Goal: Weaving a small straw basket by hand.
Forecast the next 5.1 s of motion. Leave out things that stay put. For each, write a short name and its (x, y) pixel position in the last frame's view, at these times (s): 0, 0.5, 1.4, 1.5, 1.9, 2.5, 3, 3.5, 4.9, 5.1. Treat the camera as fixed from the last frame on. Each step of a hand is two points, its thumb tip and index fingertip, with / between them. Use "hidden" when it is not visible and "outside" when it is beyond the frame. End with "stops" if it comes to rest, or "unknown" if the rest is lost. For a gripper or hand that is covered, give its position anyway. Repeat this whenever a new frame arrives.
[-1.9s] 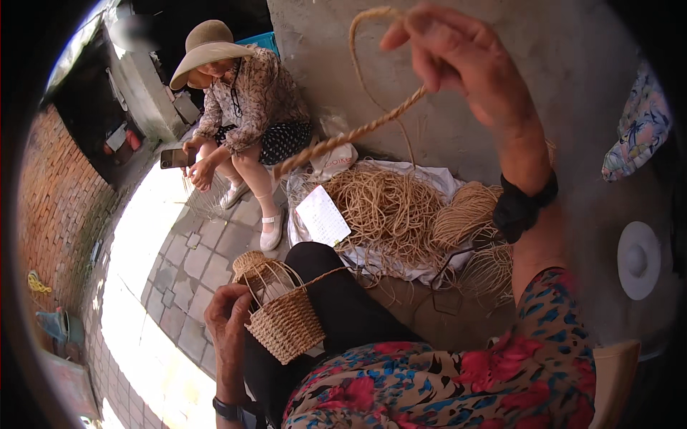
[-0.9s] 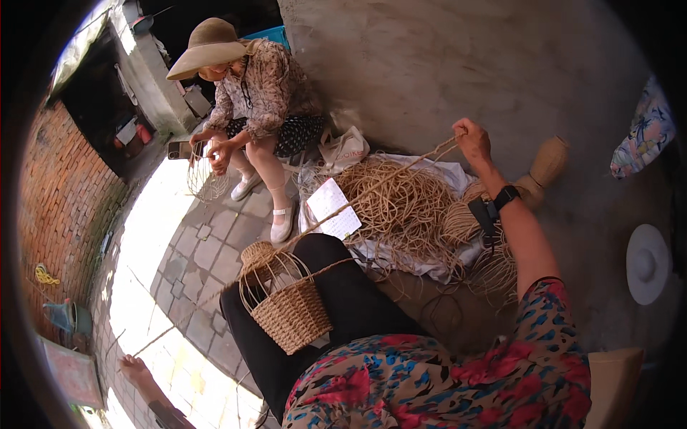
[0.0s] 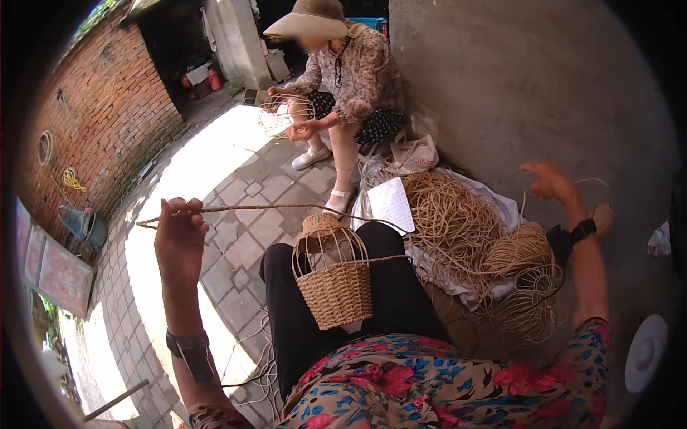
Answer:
long twisted straw cord: (274, 206) (358, 219) (369, 237) (363, 241) (344, 298) (377, 255) (371, 257) (353, 246) (337, 276) (352, 262)
left hand: (162, 203)/(180, 206) (291, 207)/(306, 220) (339, 257)/(345, 248) (340, 256)/(347, 246) (304, 264)/(303, 258) (346, 259)/(360, 242) (352, 262)/(366, 237) (345, 248)/(344, 218) (315, 265)/(317, 257) (329, 267)/(332, 259)
right hand: (534, 189)/(522, 169) (422, 222)/(417, 217) (392, 243)/(387, 248) (382, 243)/(378, 245) (386, 292)/(382, 289) (396, 259)/(397, 257) (384, 261)/(385, 256) (365, 251)/(355, 248) (354, 275)/(353, 268) (364, 265)/(362, 261)

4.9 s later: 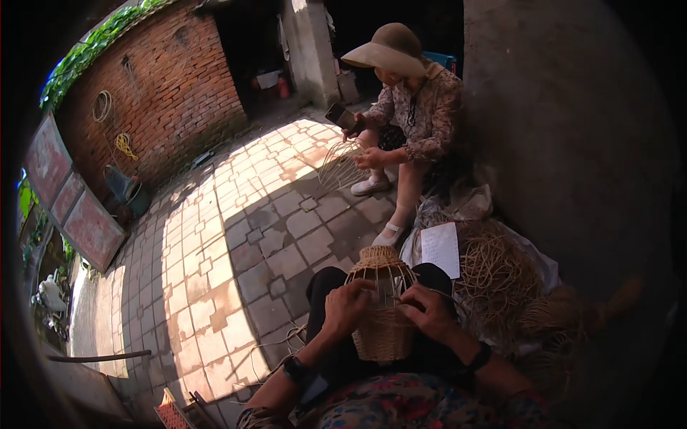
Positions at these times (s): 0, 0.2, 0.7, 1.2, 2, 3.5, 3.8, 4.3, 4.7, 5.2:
long twisted straw cord: (386, 307) (403, 297) (403, 296) (400, 286) (377, 299) (379, 303) (387, 310) (394, 303) (427, 284) (398, 297)
left hand: (368, 292)/(371, 285) (381, 297)/(385, 290) (379, 295)/(387, 281) (388, 304)/(395, 285) (368, 304)/(366, 287) (357, 300)/(374, 274) (362, 299)/(382, 278) (369, 299)/(383, 282) (370, 303)/(376, 293) (365, 301)/(361, 294)
right hand: (403, 310)/(403, 303) (415, 302)/(414, 298) (420, 302)/(419, 296) (403, 287)/(410, 282) (390, 303)/(391, 298) (390, 302)/(391, 299) (398, 316)/(402, 309) (411, 302)/(417, 301) (443, 282)/(442, 278) (425, 291)/(416, 275)

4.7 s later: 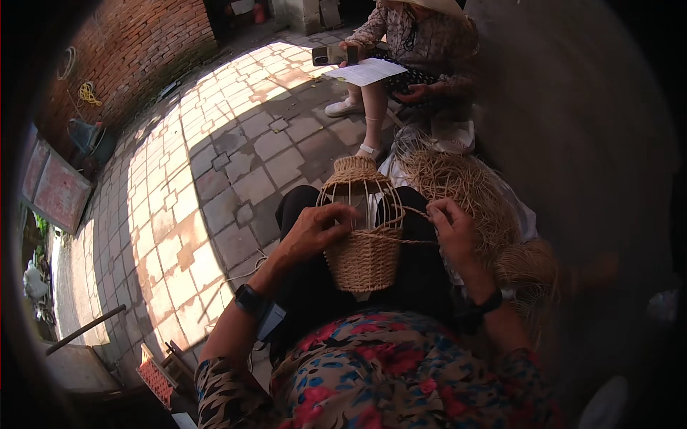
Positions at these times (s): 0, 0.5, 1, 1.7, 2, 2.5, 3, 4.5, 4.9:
long twisted straw cord: (413, 211) (380, 223) (394, 208) (357, 228) (370, 230) (371, 227) (364, 226) (359, 224) (357, 223)
left hand: (348, 230)/(355, 218) (342, 227)/(337, 219) (321, 229)/(311, 226) (319, 224)/(308, 223) (341, 224)/(335, 219) (326, 203)/(330, 193) (342, 230)/(340, 221) (344, 233)/(354, 214) (345, 232)/(355, 215)
right hand: (430, 211)/(428, 206) (409, 218)/(400, 200) (416, 210)/(409, 198) (400, 232)/(386, 218) (400, 235)/(391, 226) (390, 238)/(395, 230) (385, 219)/(385, 214) (375, 228)/(376, 227) (373, 230)/(372, 228)

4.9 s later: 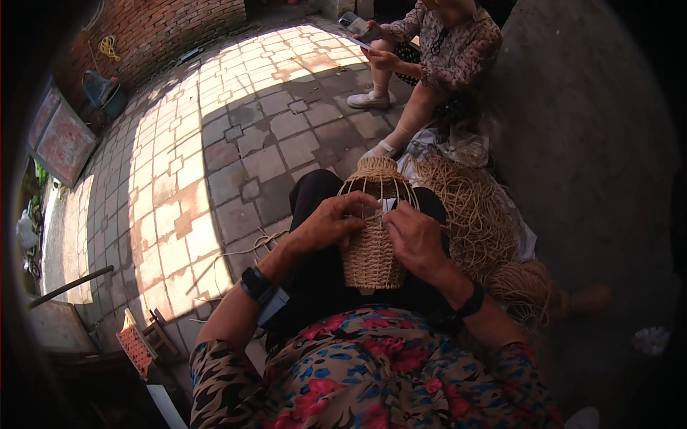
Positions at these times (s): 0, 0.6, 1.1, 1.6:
long twisted straw cord: (377, 217) (379, 217) (392, 209) (389, 217)
left hand: (363, 224)/(375, 209) (367, 223)/(369, 215) (367, 224)/(371, 221) (365, 228)/(362, 214)
right hand: (391, 226)/(391, 224) (393, 226)/(394, 222) (430, 221)/(407, 209) (413, 213)/(398, 212)

